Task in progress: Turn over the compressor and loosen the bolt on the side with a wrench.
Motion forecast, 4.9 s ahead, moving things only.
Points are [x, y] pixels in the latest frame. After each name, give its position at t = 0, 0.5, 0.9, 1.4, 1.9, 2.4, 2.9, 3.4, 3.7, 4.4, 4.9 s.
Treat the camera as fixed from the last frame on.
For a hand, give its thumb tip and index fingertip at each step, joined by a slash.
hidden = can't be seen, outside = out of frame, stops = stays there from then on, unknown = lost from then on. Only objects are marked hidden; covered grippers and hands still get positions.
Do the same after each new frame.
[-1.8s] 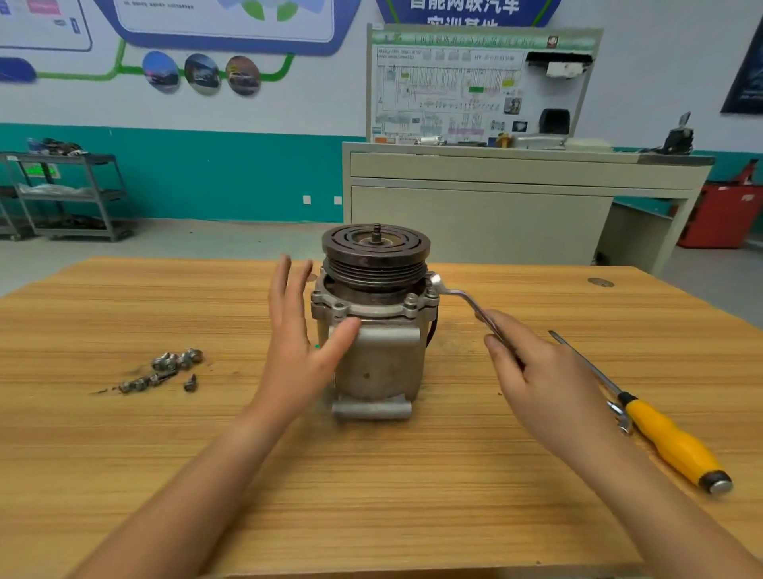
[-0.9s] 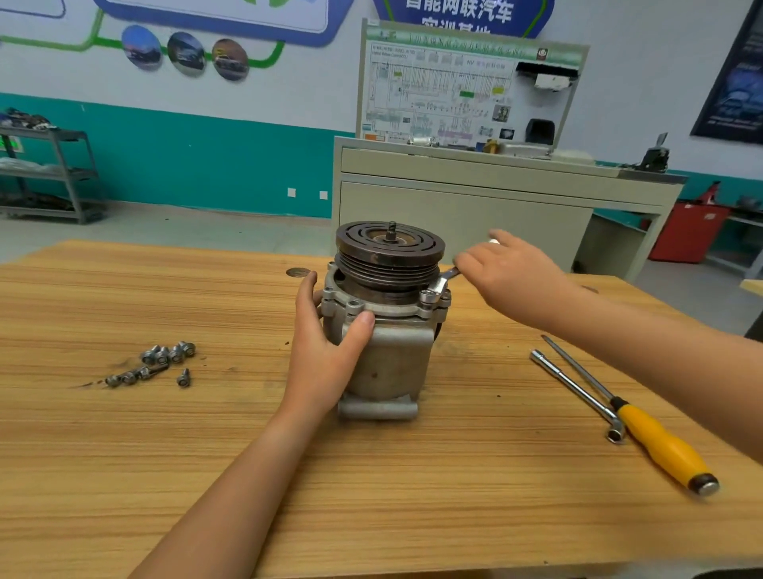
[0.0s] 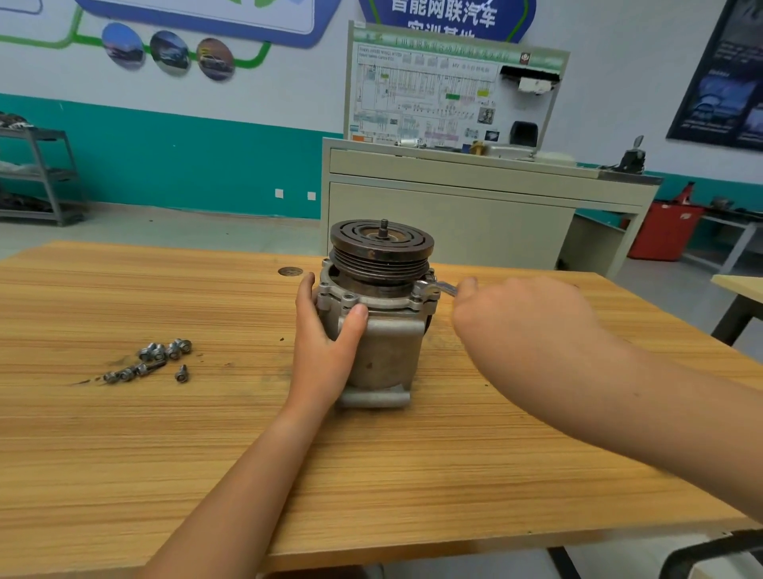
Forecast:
silver offset ring wrench: [477, 298] [485, 295] [472, 297] [484, 274] [512, 293] [516, 300] [463, 261] [510, 293] [516, 315] [472, 263] [493, 299]
right hand: [495, 318]/[467, 304] [506, 304]/[472, 303] [491, 311]/[465, 314] [490, 272]/[466, 263] [522, 291]/[480, 261] [500, 298]/[463, 283] [475, 260]/[452, 254] [500, 294]/[469, 264] [495, 316]/[467, 289] [466, 263]/[469, 262] [497, 301]/[473, 292]

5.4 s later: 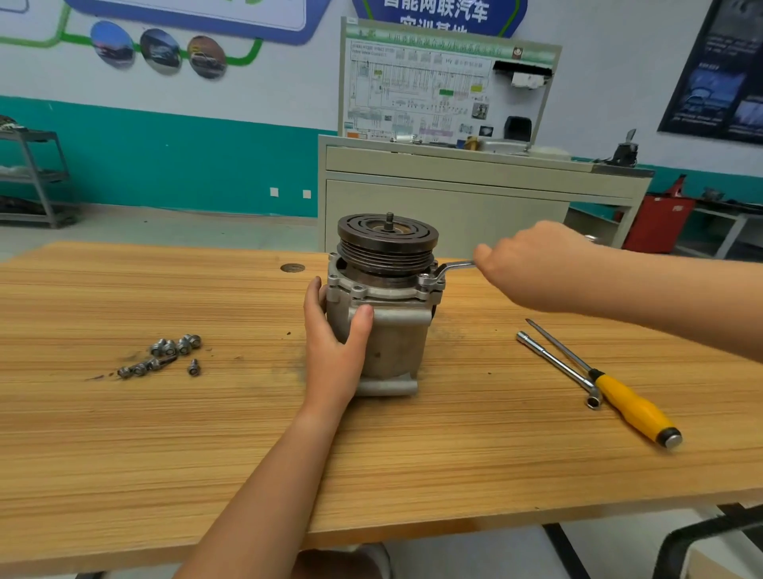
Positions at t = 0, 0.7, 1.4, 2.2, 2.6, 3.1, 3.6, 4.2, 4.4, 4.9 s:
silver offset ring wrench: [501, 258] [496, 291] [456, 255] [512, 297] [453, 256] [517, 286] [491, 278] [514, 252] [516, 278] [487, 279]
left hand: [365, 306]/[317, 269] [362, 310]/[320, 270] [373, 314]/[359, 268] [373, 314]/[356, 275] stops
right hand: [498, 262]/[496, 266] [502, 293]/[478, 292] [463, 254]/[448, 249] [499, 291]/[465, 258] [458, 254]/[457, 257] [499, 282]/[499, 285] [488, 278]/[494, 288] [507, 257]/[484, 221] [511, 274]/[473, 244] [488, 283]/[445, 244]

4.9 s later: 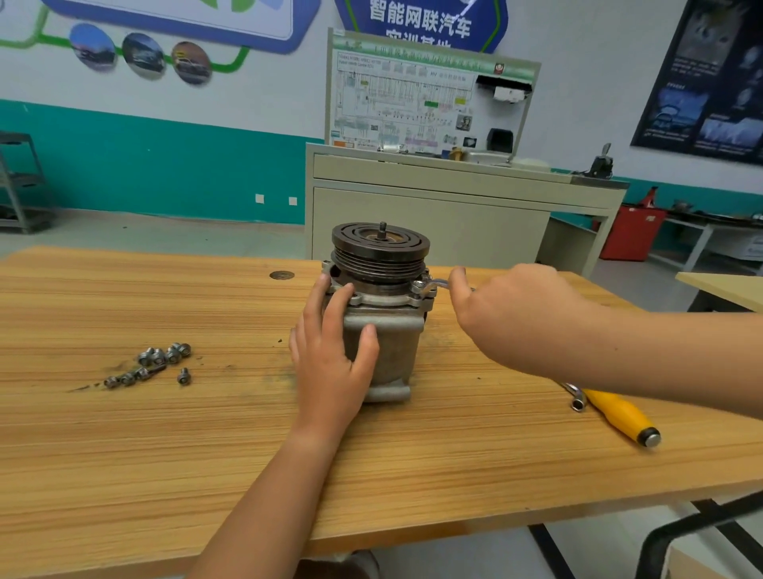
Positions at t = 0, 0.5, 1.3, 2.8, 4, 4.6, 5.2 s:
silver offset ring wrench: [477, 286] [492, 283] [444, 330] [495, 308] [450, 252] [487, 287] [482, 276]
left hand: [368, 323]/[350, 283] [366, 288]/[361, 251] [429, 292]/[424, 282] [369, 301]/[303, 245] [367, 299]/[305, 243] stops
right hand: [478, 290]/[436, 252] [484, 271]/[473, 276] [448, 334]/[436, 348] [484, 297]/[464, 280] [444, 253]/[426, 236] [499, 288]/[478, 286] [477, 277]/[467, 267]

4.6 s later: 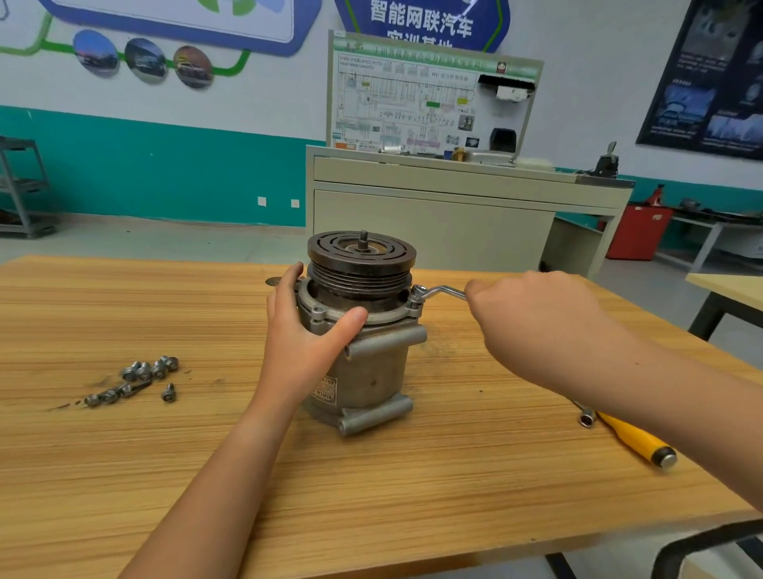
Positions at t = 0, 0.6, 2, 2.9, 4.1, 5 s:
silver offset ring wrench: [489, 300] [484, 286] [484, 286] [527, 316] [521, 258] [503, 285]
right hand: [501, 300]/[479, 298] [478, 287]/[467, 275] [484, 278]/[443, 261] [501, 309]/[463, 279] [515, 262]/[502, 235] [488, 284]/[480, 285]

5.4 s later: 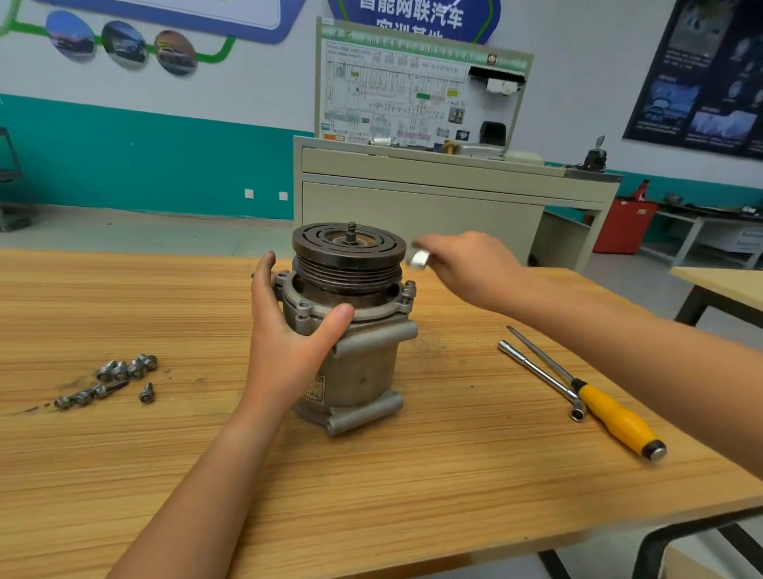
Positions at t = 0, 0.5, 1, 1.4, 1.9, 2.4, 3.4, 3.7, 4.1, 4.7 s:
silver offset ring wrench: [447, 258] [485, 301] [500, 301] [469, 287] [475, 288] [471, 249] [450, 364] [450, 367] [440, 378] [446, 366]
short steel bolt: [408, 290] [407, 293] [406, 289] [406, 289] [406, 291] [408, 291] [448, 206] [193, 265] [105, 404] [137, 401]
left hand: [344, 307]/[273, 244] [343, 306]/[275, 247] [345, 305]/[276, 246] [345, 304]/[276, 245] [344, 304]/[276, 246] [355, 299]/[304, 230] [461, 181]/[418, 190] [190, 268]/[187, 255] [117, 412]/[108, 409] [350, 353]/[287, 286]
right hand: [424, 246]/[414, 235] [493, 306]/[472, 309] [471, 297]/[443, 284] [465, 290]/[450, 285] [464, 287]/[465, 283] [458, 246]/[448, 239] [437, 332]/[429, 330] [435, 336]/[427, 333] [423, 344]/[411, 348] [432, 333]/[422, 333]

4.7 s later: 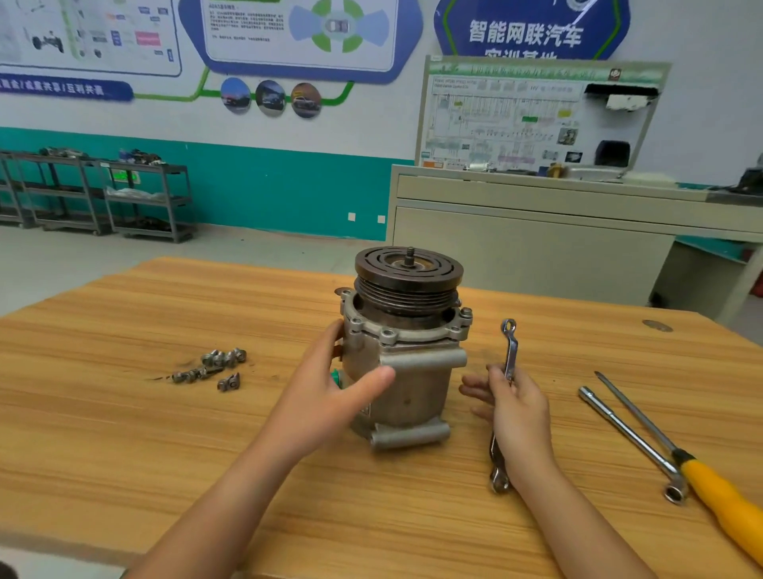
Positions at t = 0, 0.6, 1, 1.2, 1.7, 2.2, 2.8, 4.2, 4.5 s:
metal compressor with pulley: [403, 346] [406, 346] [415, 345] [419, 344] stops
silver offset ring wrench: [504, 404] [513, 332] [512, 357] [545, 387] [579, 399] [582, 398] [554, 380] [523, 302] [550, 269]
left hand: [390, 371]/[350, 303] [402, 317]/[370, 300] [393, 309]/[380, 282] [387, 301]/[378, 278] [387, 302]/[371, 277] [393, 338]/[362, 292] [394, 341]/[365, 295] [395, 343]/[389, 298] [397, 345]/[387, 302]
right hand: [492, 365]/[481, 364] [498, 294]/[494, 282] [494, 313]/[481, 309] [518, 341]/[515, 311] [517, 330]/[514, 340] [578, 346]/[570, 384] [524, 369]/[520, 328] [526, 299]/[504, 285] [534, 273]/[532, 265]

